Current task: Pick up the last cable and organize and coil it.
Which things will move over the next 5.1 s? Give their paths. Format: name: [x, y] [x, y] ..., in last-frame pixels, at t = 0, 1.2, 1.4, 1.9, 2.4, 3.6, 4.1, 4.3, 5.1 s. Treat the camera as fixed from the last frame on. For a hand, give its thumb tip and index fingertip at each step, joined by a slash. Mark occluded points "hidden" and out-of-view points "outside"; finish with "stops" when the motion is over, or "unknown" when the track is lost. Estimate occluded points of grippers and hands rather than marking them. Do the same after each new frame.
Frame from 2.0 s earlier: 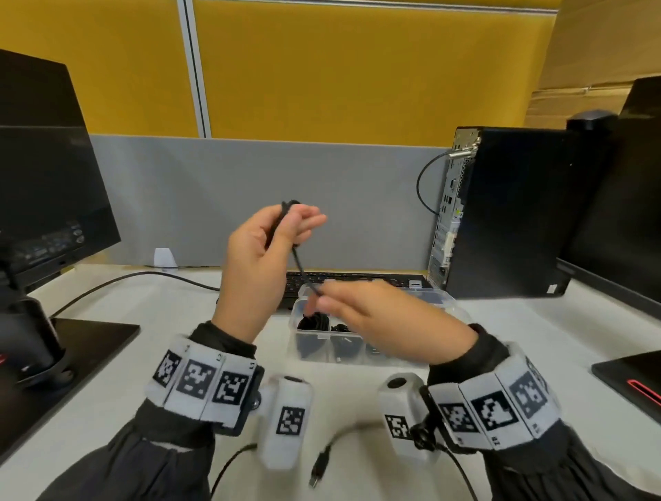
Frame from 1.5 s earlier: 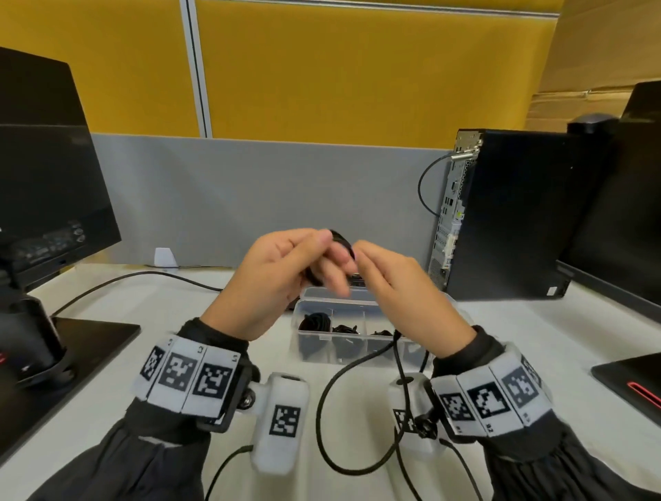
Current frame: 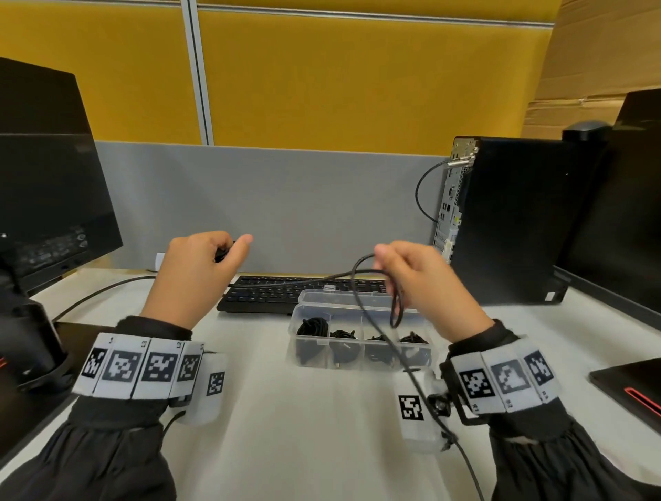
black USB cable: [362, 273] [378, 296] [384, 302] [329, 275] [324, 244] [303, 290] [326, 251] [347, 240] [255, 190]
left hand: [245, 233]/[225, 267] [397, 295]/[389, 334] [395, 313]/[395, 338] [329, 262]/[324, 290] [291, 241]/[279, 284] [286, 220]/[281, 261] [229, 218]/[216, 264] [294, 263]/[275, 312] [218, 175]/[236, 202]
right hand: [380, 243]/[378, 272] [397, 209]/[390, 221] [432, 197]/[409, 215] [412, 229]/[394, 243] [390, 249]/[400, 267] [305, 302]/[299, 287] [413, 247]/[413, 272] [452, 209]/[439, 228] [540, 153]/[517, 137]

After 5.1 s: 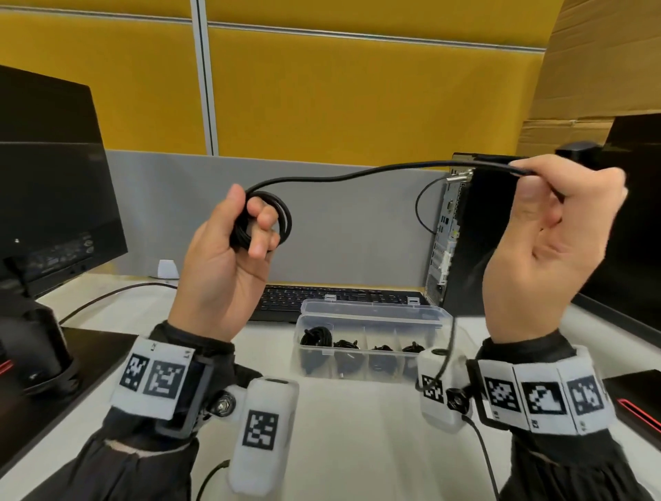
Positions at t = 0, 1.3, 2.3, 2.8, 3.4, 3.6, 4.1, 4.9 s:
black USB cable: [273, 205] [347, 280] [292, 272] [253, 244] [317, 289] [328, 308] [269, 244] [318, 253]
left hand: [235, 189]/[254, 215] [331, 259]/[347, 292] [323, 282]/[280, 290] [263, 240]/[234, 266] [323, 279]/[309, 314] [332, 318]/[321, 337] [254, 216]/[286, 216] [304, 229]/[327, 251]
right hand: [536, 177]/[515, 162] [365, 256]/[358, 267] [358, 273]/[352, 289] [334, 342]/[338, 359] [427, 222]/[416, 240] [422, 227]/[414, 229] [307, 356]/[295, 367] [355, 282]/[348, 308]

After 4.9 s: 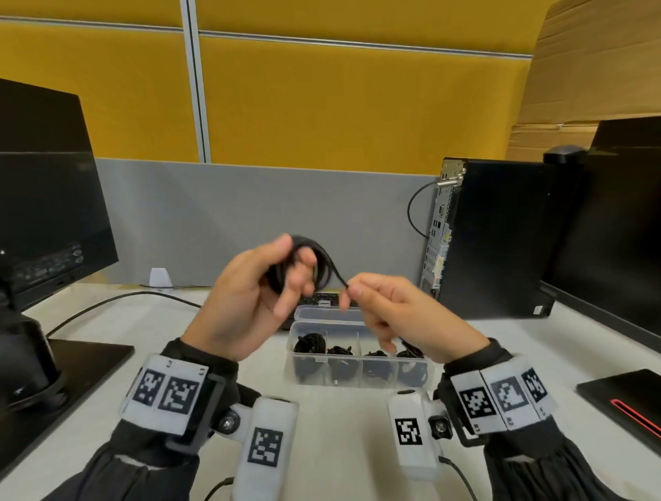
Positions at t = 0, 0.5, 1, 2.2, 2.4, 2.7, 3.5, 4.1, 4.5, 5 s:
black USB cable: [308, 260] [315, 304] [314, 291] [321, 276] [335, 261] [315, 265] [338, 267] [333, 275] [331, 274] [328, 251]
left hand: [292, 237]/[316, 258] [325, 260]/[326, 319] [299, 240]/[304, 314] [303, 233]/[321, 250] [317, 241]/[350, 247] [311, 238]/[328, 239] [325, 239]/[353, 234] [318, 246]/[344, 250] [311, 242]/[338, 248] [311, 238]/[326, 263]
right hand: [346, 288]/[339, 315] [306, 307]/[328, 295] [292, 313]/[314, 278] [320, 264]/[336, 277] [350, 248]/[343, 269] [336, 259]/[338, 265] [360, 248]/[348, 246] [344, 265]/[331, 259] [314, 307]/[322, 252] [327, 271]/[320, 249]

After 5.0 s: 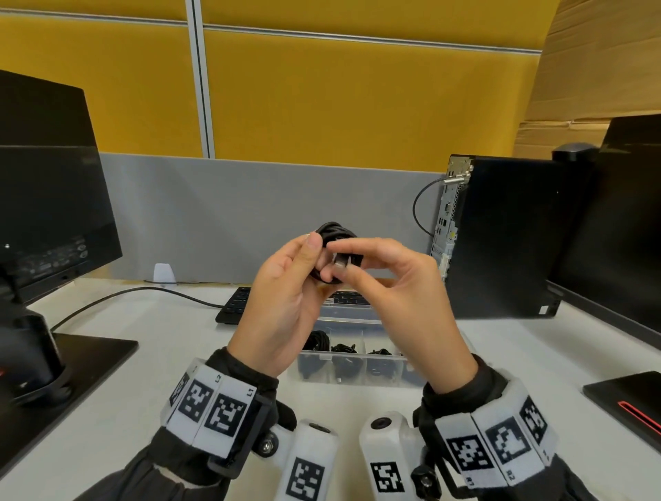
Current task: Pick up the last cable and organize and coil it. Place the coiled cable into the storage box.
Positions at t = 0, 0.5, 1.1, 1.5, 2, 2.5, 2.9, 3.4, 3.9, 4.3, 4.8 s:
black USB cable: [335, 248] [341, 251] [321, 262] [315, 265] [333, 269] [437, 299] [452, 362] [450, 359] [451, 366] [454, 370] [451, 392]
clear plastic storage box: [368, 353] [368, 353] [368, 353] [368, 353] [368, 353] [368, 353] [368, 353] [368, 353] [368, 353] [368, 353] [410, 396]
left hand: [317, 234]/[333, 259] [348, 261]/[340, 239] [341, 257]/[347, 242] [328, 247]/[335, 242] [334, 252]/[351, 252] [382, 317]/[380, 312] [377, 343]/[385, 344] [374, 342]/[387, 347] [375, 342]/[386, 347] [376, 343]/[387, 349] [345, 340]/[358, 340]
right hand: [334, 268]/[327, 246] [345, 257]/[359, 264] [333, 269]/[349, 282] [332, 282]/[340, 281] [354, 263]/[345, 259] [434, 289]/[431, 294] [435, 350]/[441, 347] [439, 349]/[441, 336] [435, 352]/[432, 345] [448, 364]/[436, 347] [436, 334]/[439, 322]

